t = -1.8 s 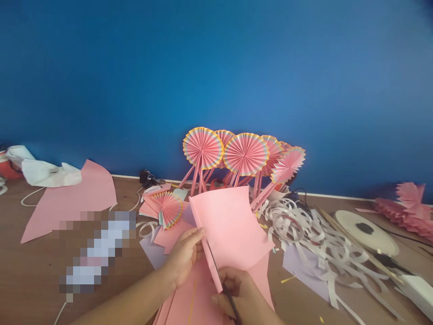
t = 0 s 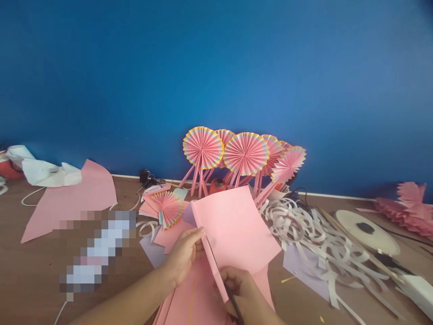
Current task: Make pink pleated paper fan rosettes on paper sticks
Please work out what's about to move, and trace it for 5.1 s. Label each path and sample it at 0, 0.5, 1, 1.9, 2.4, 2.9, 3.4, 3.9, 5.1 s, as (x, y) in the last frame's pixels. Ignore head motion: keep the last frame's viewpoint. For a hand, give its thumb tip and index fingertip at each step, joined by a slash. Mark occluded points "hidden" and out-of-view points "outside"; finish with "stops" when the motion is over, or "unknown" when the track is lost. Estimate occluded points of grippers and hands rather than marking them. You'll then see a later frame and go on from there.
pink paper sheet: (235, 230) (237, 232) (238, 234) (241, 238) (244, 243) (246, 245) (247, 246) (250, 248) (253, 249)
long pink paper stick: (212, 258) (214, 263) (215, 267) (215, 271) (215, 274) (216, 274) (217, 274) (218, 277) (219, 277)

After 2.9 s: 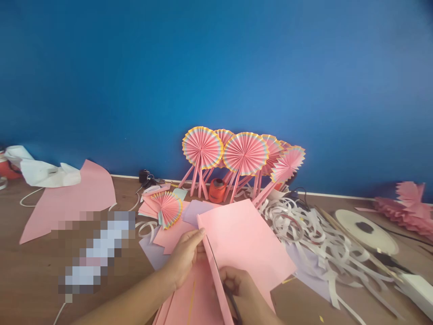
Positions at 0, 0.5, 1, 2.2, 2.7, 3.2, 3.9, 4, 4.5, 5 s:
pink paper sheet: (246, 246) (247, 246) (250, 248) (253, 250) (255, 252) (257, 254) (262, 257) (262, 257) (269, 271) (269, 271)
black-handled scissors: (223, 283) (224, 284) (226, 287) (227, 285) (228, 288) (228, 287) (226, 279) (226, 279) (236, 258) (244, 246)
left hand: (209, 228)/(215, 239) (209, 228)/(214, 234) (210, 228)/(215, 236) (211, 230)/(215, 240) (209, 228)/(214, 238) (211, 229)/(217, 241) (214, 232)/(219, 250) (214, 233)/(219, 250) (214, 230)/(218, 243) (195, 218)/(197, 219)
right hand: (220, 302)/(217, 293) (221, 305)/(218, 294) (220, 301)/(217, 291) (220, 301)/(219, 292) (219, 302)/(220, 292) (221, 298)/(220, 291) (226, 297)/(222, 291) (227, 298)/(223, 292) (233, 265)/(236, 256) (253, 252)/(247, 242)

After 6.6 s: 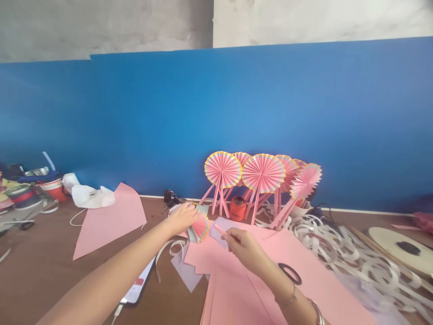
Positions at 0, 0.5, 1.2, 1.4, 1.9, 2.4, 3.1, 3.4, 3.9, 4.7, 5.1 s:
long pink paper stick: (223, 234) (237, 226) (270, 264) (275, 263) (252, 263) (262, 262) (252, 245) (255, 252) (263, 253) (244, 240) (252, 257)
pink pleated paper fan: (198, 225) (220, 228) (221, 241) (224, 244) (224, 248) (214, 252) (243, 278) (241, 275) (240, 262) (227, 259) (227, 257)
left hand: (190, 219)/(194, 220) (202, 225)/(208, 225) (207, 250)/(215, 251) (209, 251)/(220, 244) (218, 240)/(227, 237) (214, 227)/(224, 244) (228, 257)/(233, 264) (229, 257)/(234, 260) (222, 242)/(226, 238) (236, 274)/(241, 259) (237, 264)/(235, 262)
right hand: (226, 236)/(230, 248) (225, 240)/(236, 238) (238, 267)/(232, 258) (240, 256)/(235, 257) (230, 247)/(238, 249) (228, 245)/(236, 249) (243, 252)/(240, 252) (242, 250)/(239, 249) (239, 242)/(239, 244) (227, 242)/(231, 249) (226, 238)/(231, 248)

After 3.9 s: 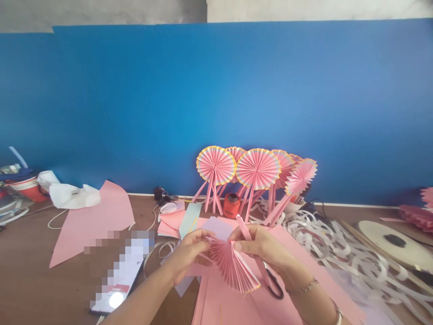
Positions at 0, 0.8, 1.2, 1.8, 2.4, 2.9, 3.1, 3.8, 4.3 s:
long pink paper stick: (256, 255) (237, 241) (245, 260) (243, 270) stops
pink pleated paper fan: (232, 265) (218, 262) (218, 260) (212, 246) stops
left hand: (214, 244)/(218, 239) (227, 278)/(233, 261) (229, 268)/(227, 265) (219, 249)/(222, 229) (212, 251)/(219, 229) (212, 254)/(221, 232) (212, 255)/(220, 232) (212, 256)/(222, 232) (214, 251)/(218, 229)
right hand: (232, 245)/(231, 246) (219, 244)/(223, 252) (217, 241)/(223, 251) (219, 239)/(223, 252) (218, 241)/(223, 254) stops

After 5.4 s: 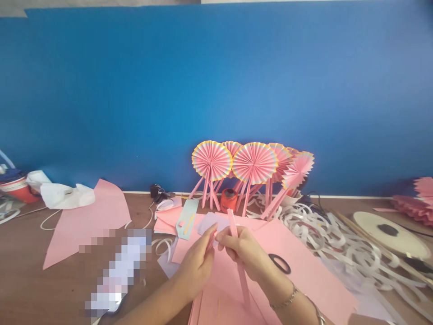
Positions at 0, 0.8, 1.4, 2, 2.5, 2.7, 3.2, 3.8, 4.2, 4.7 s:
long pink paper stick: (239, 261) (235, 263) (234, 263) (233, 261) (221, 265) (227, 250) (231, 245) (228, 266) stops
pink pleated paper fan: (210, 242) (211, 241) (210, 242) (205, 238) (197, 231) (197, 229) (199, 228) (202, 230) (204, 234) (205, 235)
small white tape backing: hidden (216, 242) (215, 242) (212, 235) (205, 285) (221, 278) hidden hidden hidden hidden
left hand: (212, 246)/(217, 225) (213, 246)/(215, 223) (215, 246)/(216, 223) (209, 235)/(215, 229) (199, 219)/(204, 227) (198, 219)/(202, 224) (209, 234)/(209, 226) (214, 235)/(215, 232) (213, 244)/(214, 237) (210, 250)/(213, 241)
right hand: (218, 238)/(222, 246) (218, 239)/(219, 246) (217, 239)/(220, 246) (216, 240)/(221, 247) (217, 286)/(219, 290) (226, 264)/(224, 252) (220, 238)/(225, 245) (214, 237)/(216, 244) (213, 240)/(215, 247) (212, 241)/(215, 248)

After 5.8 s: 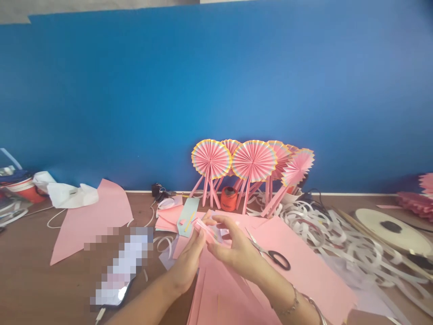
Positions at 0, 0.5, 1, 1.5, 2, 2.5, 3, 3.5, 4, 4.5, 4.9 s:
long pink paper stick: (237, 266) (249, 250) (245, 240) (247, 244) (251, 266) (232, 252) (203, 275) (205, 275) (210, 278) (212, 283) (216, 289)
pink pleated paper fan: (205, 232) (221, 235) (229, 236) (232, 236) (228, 239) (224, 242) (202, 227) (212, 239) (211, 235) (211, 235) (216, 238)
white tape strip: hidden hidden hidden hidden hidden hidden hidden hidden (305, 207) (265, 214) (240, 235)
left hand: (202, 227)/(213, 220) (220, 233)/(218, 226) (232, 231)/(231, 225) (231, 231)/(234, 228) (218, 226)/(224, 233) (214, 221)/(221, 228) (202, 208)/(209, 215) (224, 233)/(221, 232) (229, 231)/(225, 234) (233, 231)/(229, 239) (239, 233)/(232, 244)
right hand: (209, 242)/(210, 224) (228, 244)/(224, 233) (242, 239)/(237, 237) (246, 239)/(237, 240) (229, 247)/(231, 255) (229, 253)/(228, 254) (266, 247)/(263, 250) (308, 237)/(303, 234) (308, 215)/(304, 198) (275, 223)/(265, 202) (244, 243)/(238, 225)

